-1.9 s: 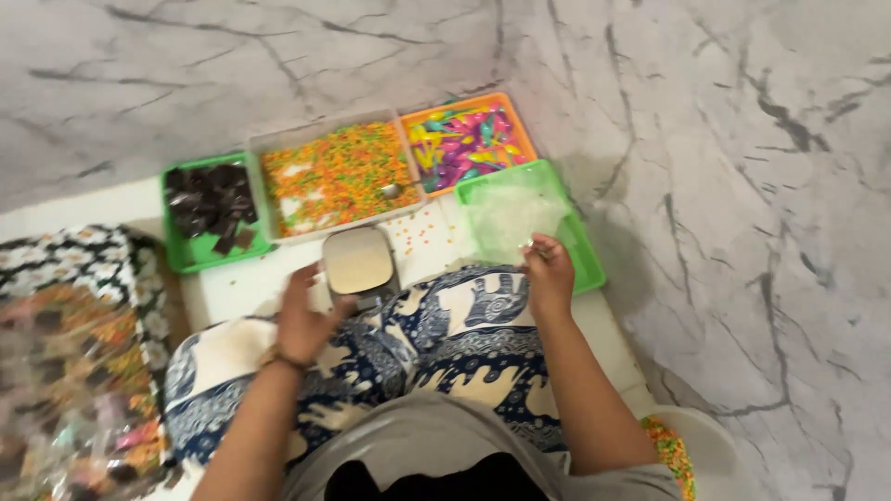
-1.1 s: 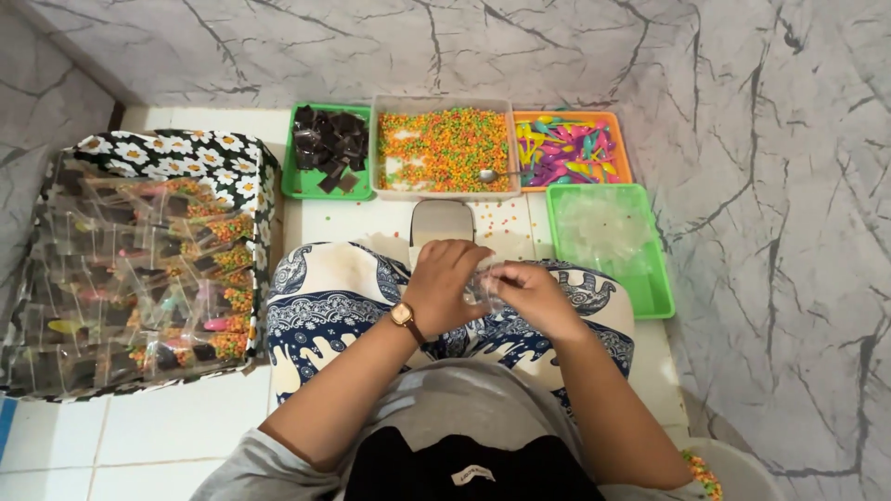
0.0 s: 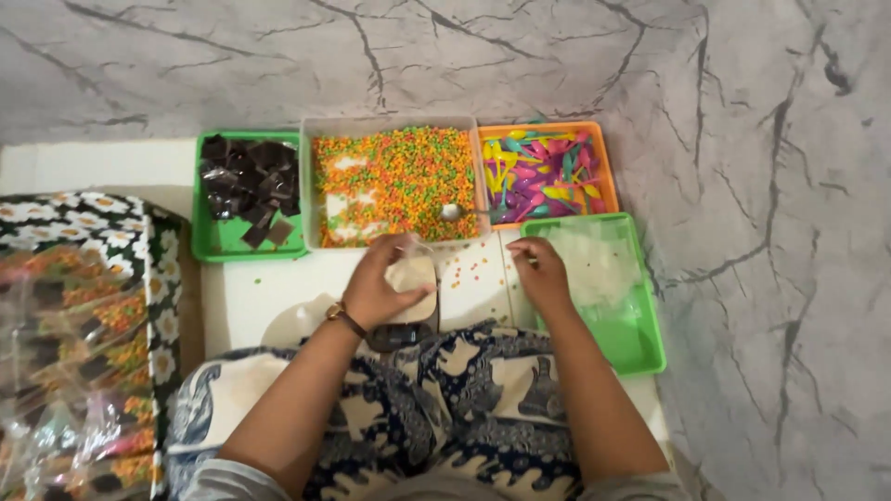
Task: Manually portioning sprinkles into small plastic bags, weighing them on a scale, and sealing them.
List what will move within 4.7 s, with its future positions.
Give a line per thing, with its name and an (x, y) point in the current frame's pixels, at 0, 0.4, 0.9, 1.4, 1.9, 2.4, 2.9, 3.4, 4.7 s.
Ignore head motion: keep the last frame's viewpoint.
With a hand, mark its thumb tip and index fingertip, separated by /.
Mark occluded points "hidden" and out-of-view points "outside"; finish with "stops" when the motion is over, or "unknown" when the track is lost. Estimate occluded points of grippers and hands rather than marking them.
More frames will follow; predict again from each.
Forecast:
small clear plastic bag: (412, 269) (370, 197) (378, 204) (401, 216) (399, 216) (391, 215) (391, 219) (393, 223) (401, 198)
small purple plastic spoon: hidden hidden (528, 183) (419, 215) (398, 217) (394, 221) (391, 225) (395, 226) (405, 197)
metal spoon: (471, 212) (471, 212) (471, 212) (471, 212) (475, 218) (482, 172) (471, 184) (480, 211) (466, 178)
left hand: (429, 290)/(411, 240) (389, 214)/(352, 173) (395, 223)/(366, 181) (413, 239)/(395, 194) (405, 237)/(396, 193) (403, 237)/(380, 194) (405, 239)/(378, 200) (406, 243)/(384, 204) (419, 213)/(391, 179)
right hand: (513, 257)/(507, 253) (516, 217)/(511, 202) (526, 184)/(530, 175) (432, 224)/(431, 207) (495, 229)/(504, 217) (500, 161)/(497, 159) (493, 189)/(488, 181) (506, 215)/(503, 210) (498, 191)/(492, 184)

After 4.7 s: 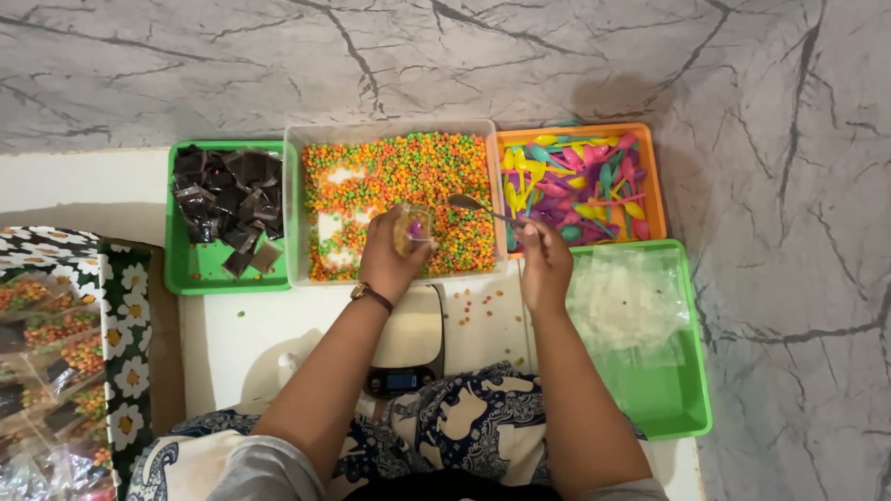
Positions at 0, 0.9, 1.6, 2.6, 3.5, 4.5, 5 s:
small clear plastic bag: (412, 231) (404, 245) (425, 233) (423, 243) (408, 237) (432, 221) (424, 235)
metal spoon: (490, 213) (488, 249) (491, 214) (500, 237) (480, 248) (487, 215) (499, 239)
left hand: (433, 250)/(401, 208) (430, 264)/(387, 222) (443, 253)/(411, 206) (444, 262)/(406, 215) (430, 254)/(392, 220) (453, 242)/(422, 195) (442, 249)/(410, 213)
right hand: (530, 231)/(522, 221) (527, 244)/(521, 241) (532, 236)/(523, 223) (552, 238)/(542, 232) (511, 244)/(503, 242) (533, 229)/(524, 220) (532, 237)/(524, 234)

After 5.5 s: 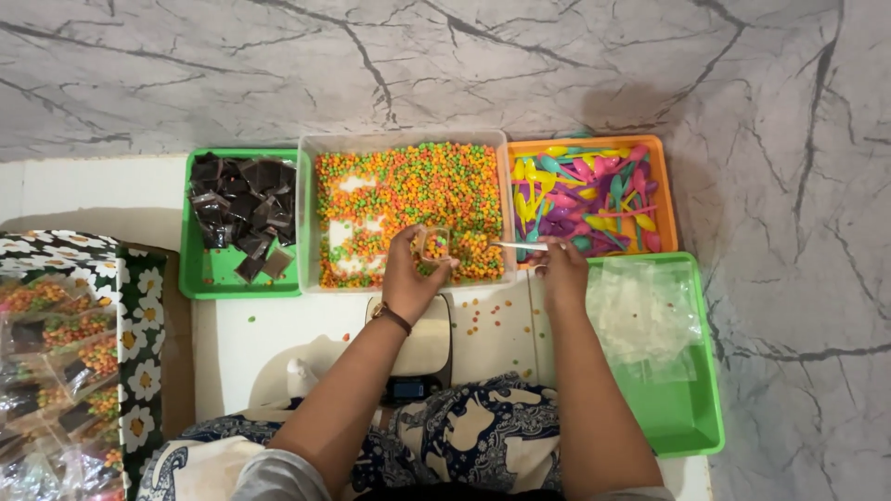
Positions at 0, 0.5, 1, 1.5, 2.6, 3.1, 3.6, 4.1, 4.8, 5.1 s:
small clear plastic bag: (433, 246) (448, 237) (432, 236) (452, 318) (421, 276) (413, 282) (417, 320) (402, 384) (428, 336) (424, 337)
small purple plastic spoon: hidden hidden hidden hidden hidden hidden hidden (416, 361) (460, 328) hidden
metal spoon: (503, 244) (505, 224) (510, 249) (508, 262) stops
left hand: (457, 262)/(419, 226) (468, 255)/(433, 219) (455, 249)/(420, 206) (473, 332)/(443, 283) (434, 291)/(404, 268) (428, 293)/(397, 274) (438, 330)/(405, 280) (443, 402)/(388, 319) (271, 355)/(303, 322) (281, 345)/(316, 323)
right hand: (552, 243)/(544, 238) (560, 235)/(549, 228) (548, 247)/(547, 240) (452, 338)/(461, 325) (534, 306)/(531, 293) (531, 306)/(531, 294) (478, 338)/(477, 308) (430, 381)/(431, 370) (468, 326)/(478, 317) (476, 323)/(482, 316)

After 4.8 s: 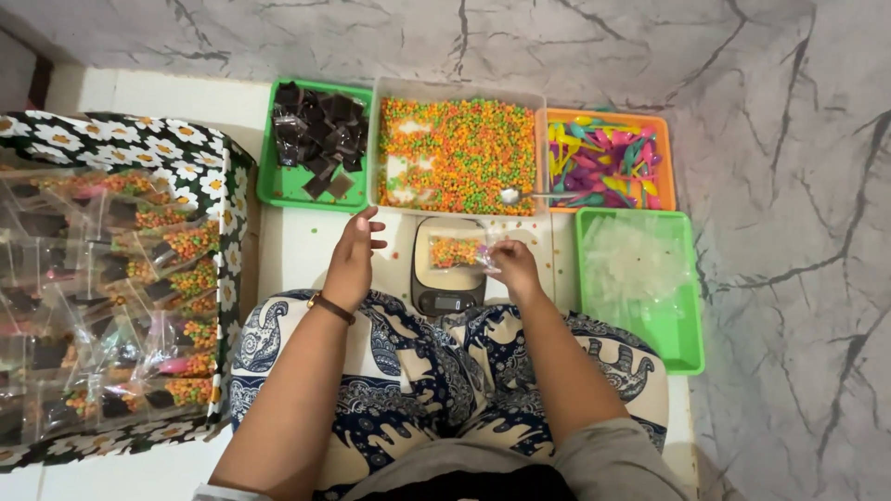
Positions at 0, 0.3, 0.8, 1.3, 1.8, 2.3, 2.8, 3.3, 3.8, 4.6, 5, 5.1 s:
small clear plastic bag: (458, 253) (454, 254) (454, 254) (454, 254) (447, 236) (399, 240) (354, 231) (357, 230) (374, 216) (453, 309) (486, 368) (492, 373)
small purple plastic spoon: (482, 253) hidden hidden hidden (453, 228) (404, 232) (352, 224) (354, 224) (372, 209) (450, 305) (482, 366) hidden
dark chocolate sachet: hidden hidden hidden hidden hidden hidden hidden (323, 155) (377, 153) (484, 329) (512, 395) (512, 396)
left hand: (361, 220)/(376, 208) (364, 218)/(383, 213) (355, 214)/(376, 212) (395, 232)/(400, 227) (440, 272)/(418, 202) (428, 264)/(400, 195) (362, 259)/(356, 192) (361, 257)/(358, 193) (410, 223)/(356, 183) (480, 335)/(453, 271) (512, 378)/(492, 313) (520, 384)/(499, 320)
right hand: (491, 250)/(497, 247) (494, 253)/(496, 251) (485, 293)/(489, 292) (495, 258)/(500, 257) (473, 240)/(480, 241) (423, 177)/(417, 176) (342, 173)/(337, 168) (319, 158)/(317, 155) (388, 145)/(382, 128) (496, 325)/(490, 302) (525, 384)/(511, 389) (525, 383)/(511, 389)

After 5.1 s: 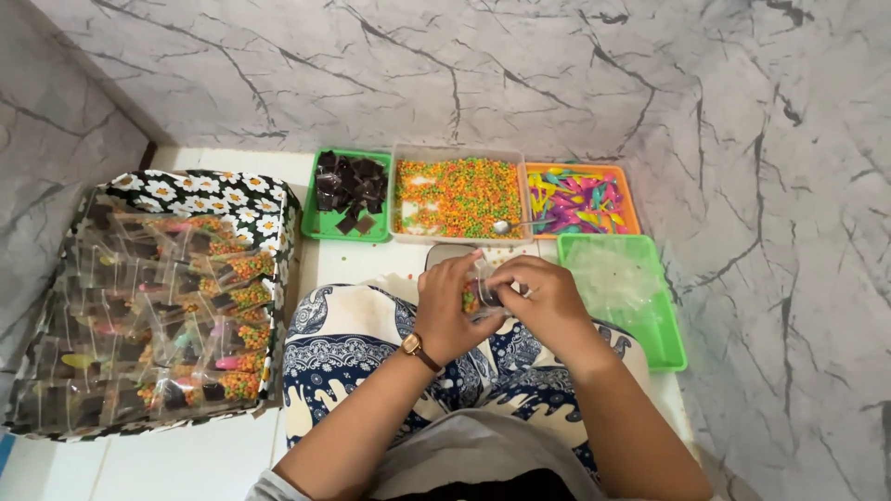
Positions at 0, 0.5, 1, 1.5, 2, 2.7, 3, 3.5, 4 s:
small clear plastic bag: (479, 292) (482, 296) (491, 296) (493, 310) (490, 318) (492, 319) (489, 315) (494, 315) (500, 317)
left hand: (502, 308)/(481, 252) (509, 311)/(487, 256) (518, 311)/(496, 258) (497, 290)/(496, 290) (497, 289)/(497, 285) (498, 288)/(498, 288) (488, 281)/(490, 280) (484, 282)/(479, 284) (496, 289)/(494, 282)
right hand: (499, 286)/(489, 286) (508, 296)/(495, 284) (498, 302)/(494, 288) (512, 297)/(523, 266) (508, 298)/(511, 292) (507, 292)/(509, 293) (512, 287)/(511, 283) (526, 286)/(525, 282) (530, 280)/(535, 277)

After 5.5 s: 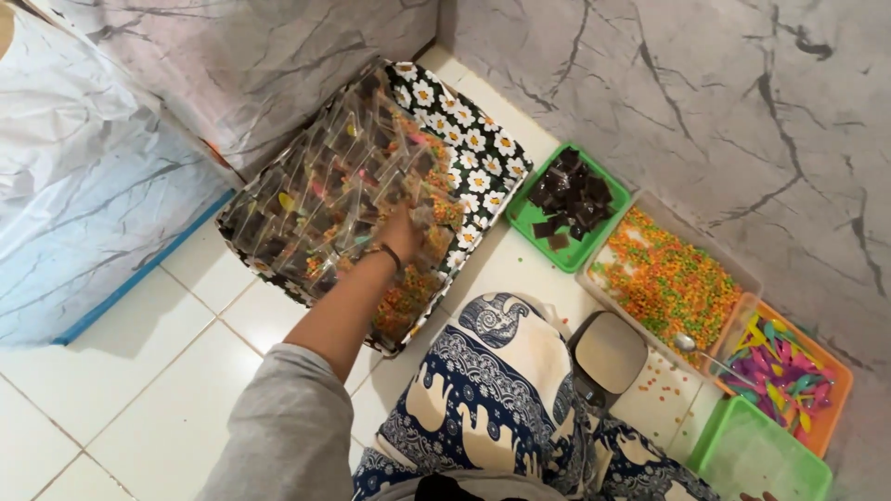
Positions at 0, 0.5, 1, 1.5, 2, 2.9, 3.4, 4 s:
small clear plastic bag: hidden hidden hidden hidden hidden outside (685, 478) (705, 494)
left hand: (420, 233)/(413, 212) (437, 294)/(449, 271) (467, 247)/(467, 224) (571, 296)/(576, 287) (543, 282)/(546, 275) (543, 282)/(543, 276) (616, 393)/(625, 353) outside/(738, 457)

